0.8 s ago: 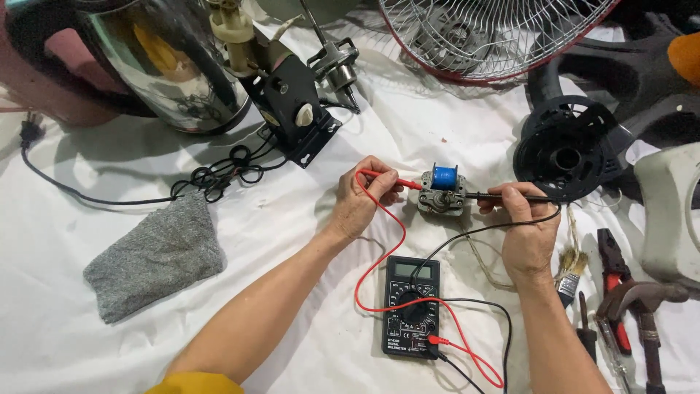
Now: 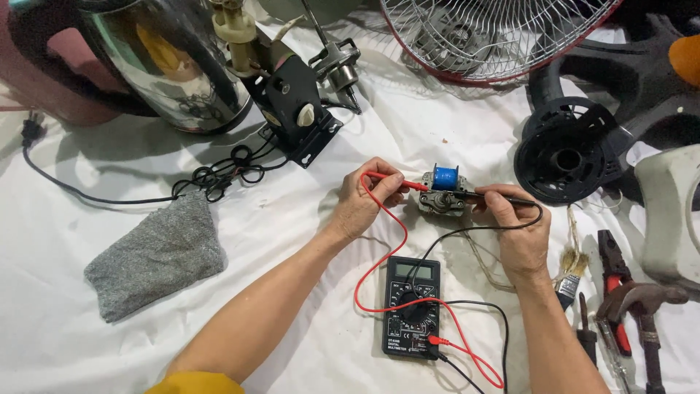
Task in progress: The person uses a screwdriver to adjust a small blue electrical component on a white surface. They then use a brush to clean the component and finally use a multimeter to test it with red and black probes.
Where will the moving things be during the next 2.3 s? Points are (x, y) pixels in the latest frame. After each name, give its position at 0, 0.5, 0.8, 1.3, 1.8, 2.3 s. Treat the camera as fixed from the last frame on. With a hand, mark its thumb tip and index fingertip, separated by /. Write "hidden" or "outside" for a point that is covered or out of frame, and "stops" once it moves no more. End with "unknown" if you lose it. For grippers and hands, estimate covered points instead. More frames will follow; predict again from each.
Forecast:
right hand: (487, 193)/(481, 196) (506, 189)/(493, 195) (505, 187)/(493, 187) (499, 188)/(491, 184) (502, 187)/(491, 187) (503, 189)/(489, 194)

